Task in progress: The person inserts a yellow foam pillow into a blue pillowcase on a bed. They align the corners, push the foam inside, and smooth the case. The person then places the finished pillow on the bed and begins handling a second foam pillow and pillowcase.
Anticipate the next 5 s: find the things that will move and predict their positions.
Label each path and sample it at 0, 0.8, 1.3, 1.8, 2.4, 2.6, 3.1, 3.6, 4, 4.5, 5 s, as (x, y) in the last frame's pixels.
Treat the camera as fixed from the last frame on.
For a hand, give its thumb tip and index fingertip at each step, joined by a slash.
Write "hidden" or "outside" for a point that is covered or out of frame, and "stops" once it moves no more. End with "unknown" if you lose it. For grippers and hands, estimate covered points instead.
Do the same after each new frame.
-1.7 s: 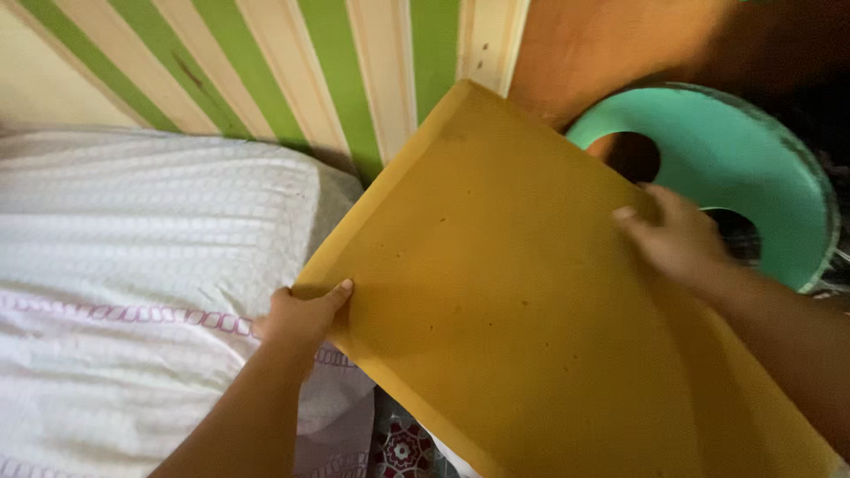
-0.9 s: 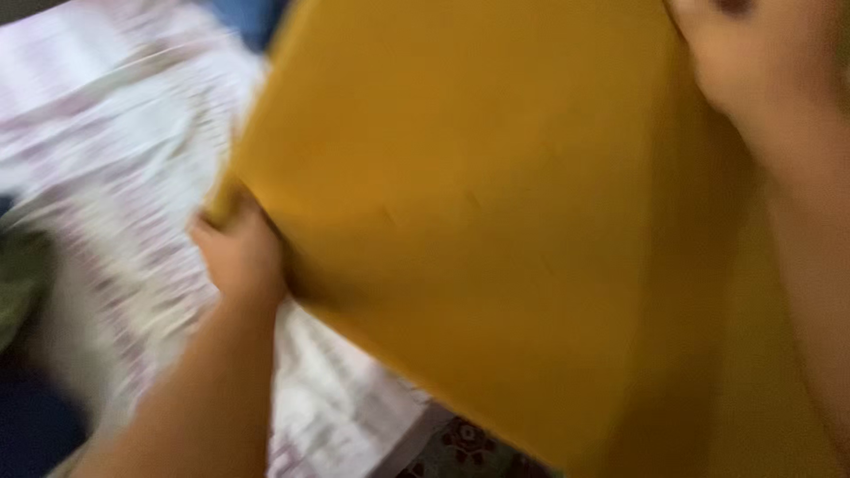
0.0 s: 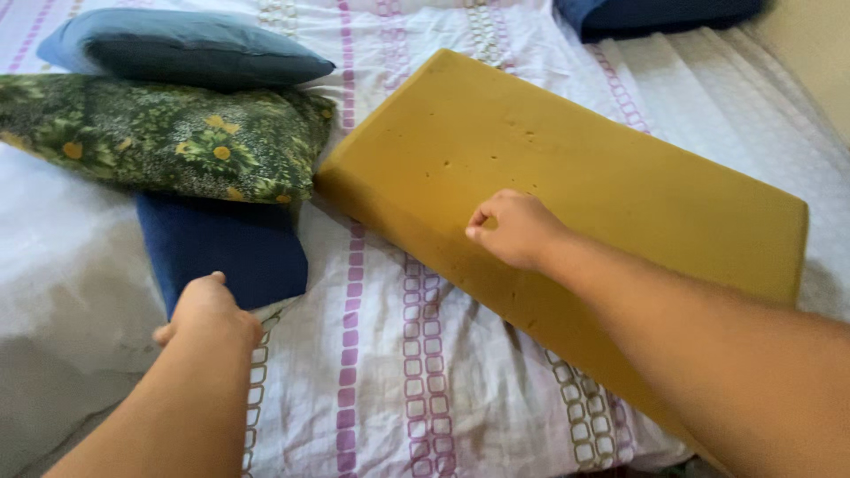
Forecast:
blue pillowcase: (223, 250) (382, 193) (439, 188) (533, 123) (775, 129) (826, 94) (619, 201) (583, 200) (601, 163) (587, 161) (617, 127)
left hand: (208, 268)/(198, 276) (312, 136)/(332, 145) (399, 82)/(415, 113) (505, 96)/(499, 92) (724, 92)/(703, 74) (590, 78)/(590, 59) (495, 185)/(468, 165) (440, 221)/(425, 233) (474, 156)/(456, 177) (452, 179)/(432, 195) (588, 211)/(565, 218)
right hand: (469, 232)/(474, 223) (493, 133)/(505, 130) (424, 150)/(405, 138) (540, 49)/(517, 49) (762, 13)/(702, 49) outside (731, 160)/(721, 148) (705, 230)/(691, 220) (738, 82)/(724, 84) (664, 244)/(656, 204) (674, 190)/(662, 188)

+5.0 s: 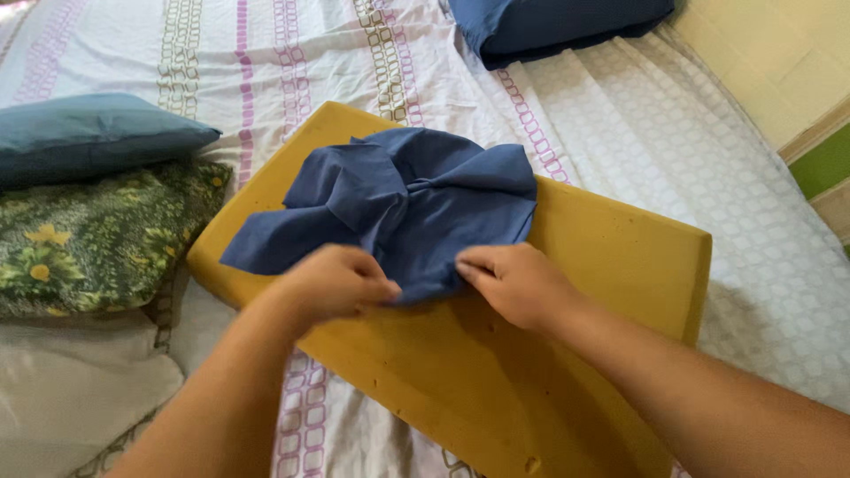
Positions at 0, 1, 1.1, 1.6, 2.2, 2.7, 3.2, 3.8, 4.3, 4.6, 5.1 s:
blue pillowcase: (398, 212) (381, 166) (301, 153) (404, 206) (361, 222) (445, 209) (461, 257) (435, 243) (405, 268) (413, 247) (425, 301)
left hand: (395, 294)/(381, 300) (255, 212)/(255, 192) (129, 176)/(137, 179) (398, 195)/(375, 149) (460, 160)/(456, 156) (412, 104)/(407, 115) (458, 229)/(462, 196) (400, 141)/(424, 138) (305, 59)/(321, 67) (302, 53)/(353, 74) (396, 265)/(399, 271)
right hand: (459, 270)/(459, 264) (530, 109)/(512, 113) (599, 46)/(588, 49) (512, 100)/(501, 106) (548, 100)/(549, 119) (601, 156)/(571, 140) (588, 174)/(580, 153) (484, 225)/(493, 188) (536, 186)/(546, 157) (449, 278)/(482, 191) (451, 203)/(425, 202)

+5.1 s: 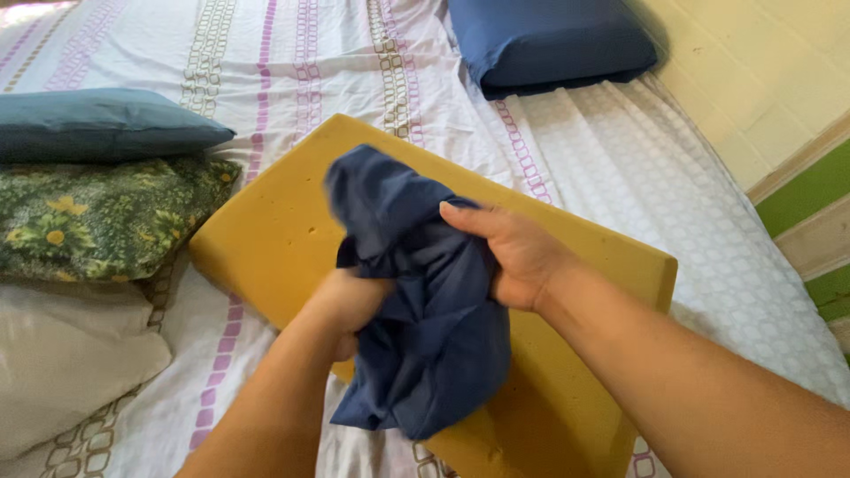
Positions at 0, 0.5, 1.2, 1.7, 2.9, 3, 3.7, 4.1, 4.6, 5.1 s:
blue pillowcase: (422, 295) (422, 220) (421, 209) (385, 179) (388, 191) (394, 191) (411, 219) (409, 250) (417, 208) (407, 204)
left hand: (398, 260)/(400, 269) (416, 126)/(414, 102) (325, 180)/(306, 142) (285, 128)/(307, 118) (292, 137)/(323, 134) (348, 185)/(365, 172) (353, 208)/(322, 134) (342, 160)/(361, 134) (357, 120)/(382, 93) (366, 123)/(357, 109)
right hand: (456, 204)/(432, 202) (465, 189)/(488, 118) (510, 117)/(505, 99) (436, 205)/(418, 139) (421, 107)/(395, 95) (414, 96)/(397, 86) (456, 127)/(450, 123) (462, 224)/(457, 203) (500, 184)/(499, 168) (484, 110)/(453, 103)

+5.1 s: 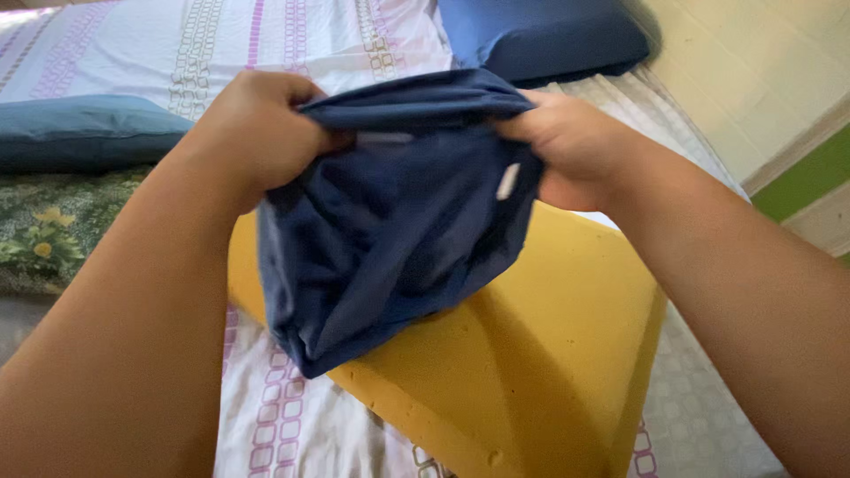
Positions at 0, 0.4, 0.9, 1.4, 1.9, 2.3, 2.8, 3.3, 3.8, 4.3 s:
blue pillowcase: (396, 219) (396, 236) (423, 184) (394, 273) (409, 301) (429, 310) (377, 277) (358, 269) (348, 241) (331, 224)
left hand: (351, 138)/(342, 124) (363, 121)/(361, 99) (244, 161)/(244, 158) (310, 296)/(292, 277) (311, 273)/(289, 253) (290, 272)/(286, 263) (163, 152)/(168, 159) (281, 305)/(268, 307) (309, 299)/(283, 265) (300, 253)/(310, 240)
right hand: (468, 124)/(438, 116) (429, 194)/(444, 71) (583, 59)/(563, 42) (501, 257)/(517, 251) (509, 282)/(499, 244) (507, 191)/(509, 190) (458, 29)/(440, 38) (399, 208)/(389, 185) (400, 255)/(373, 207) (370, 270)/(355, 195)

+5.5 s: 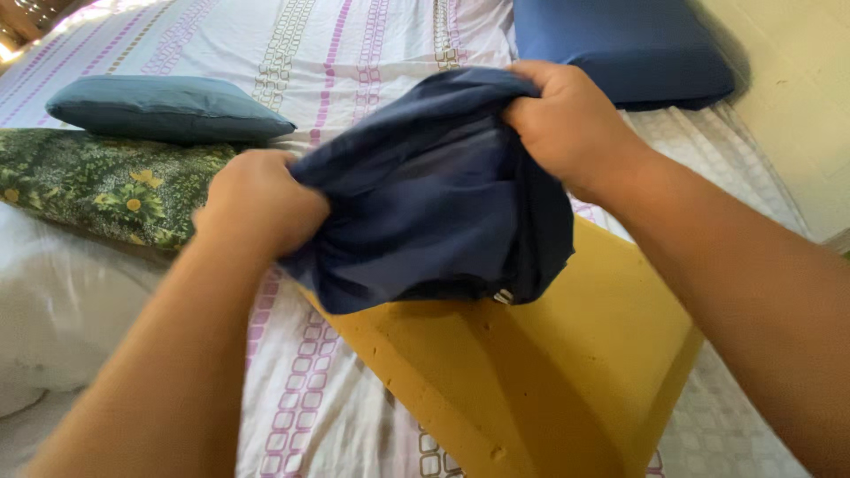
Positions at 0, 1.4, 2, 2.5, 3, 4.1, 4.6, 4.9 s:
yellow foam pillow: (491, 319) (491, 319) (491, 319) (491, 319) (469, 244) (472, 216) (439, 227) (439, 227)
blue pillowcase: (432, 199) (374, 243) (346, 230) (305, 102) (294, 126) (255, 104) (304, 152) (322, 192)
left hand: (323, 200)/(311, 191) (238, 266)/(250, 258) (237, 275)/(258, 266) (272, 164)/(260, 154) (261, 196)/(257, 170) (286, 179)/(292, 117) (326, 204)/(328, 147) (270, 181)/(266, 178)
right hand: (480, 118)/(463, 102) (495, 156)/(478, 138) (431, 150)/(427, 167) (371, 120)/(379, 119) (296, 220)/(299, 158) (324, 184)/(321, 153) (351, 143)/(338, 145) (379, 148)/(371, 151)

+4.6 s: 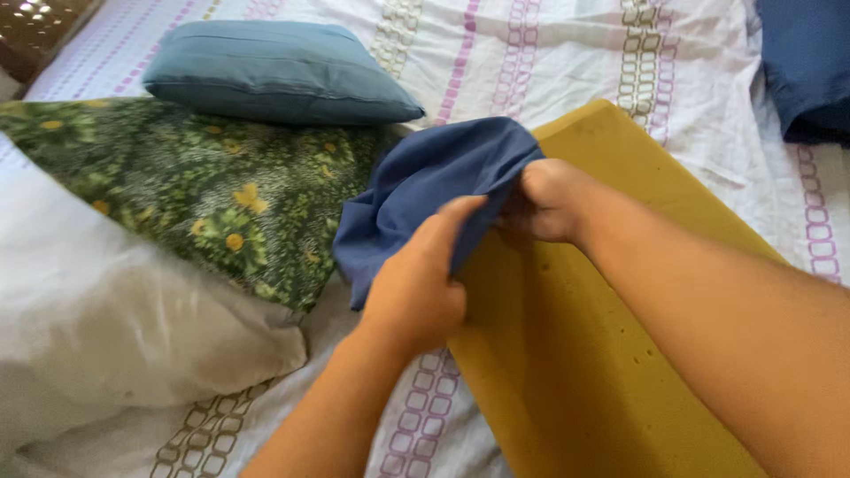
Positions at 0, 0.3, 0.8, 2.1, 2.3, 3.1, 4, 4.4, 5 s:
yellow foam pillow: (637, 352) (637, 352) (608, 387) (610, 335) (608, 387) (639, 461) (678, 426) (712, 434) outside
blue pillowcase: (425, 186) (435, 223) (428, 217) (330, 232) (316, 253) (321, 353) (458, 227) (476, 236) (469, 144)
left hand: (452, 283)/(466, 198) (374, 209)/(368, 198) (378, 200)/(383, 202) (357, 65)/(370, 89) (363, 22)/(367, 39) (378, 112)/(375, 96) (426, 297)/(400, 260) (430, 285)/(419, 282) (388, 138)/(398, 139)
right hand: (485, 164)/(465, 165) (517, 165)/(505, 167) (637, 149)/(653, 165) (438, 150)/(451, 146) (377, 203)/(395, 178) (390, 230)/(403, 212) (526, 263)/(535, 208) (475, 454)/(500, 326) outside/(762, 134)

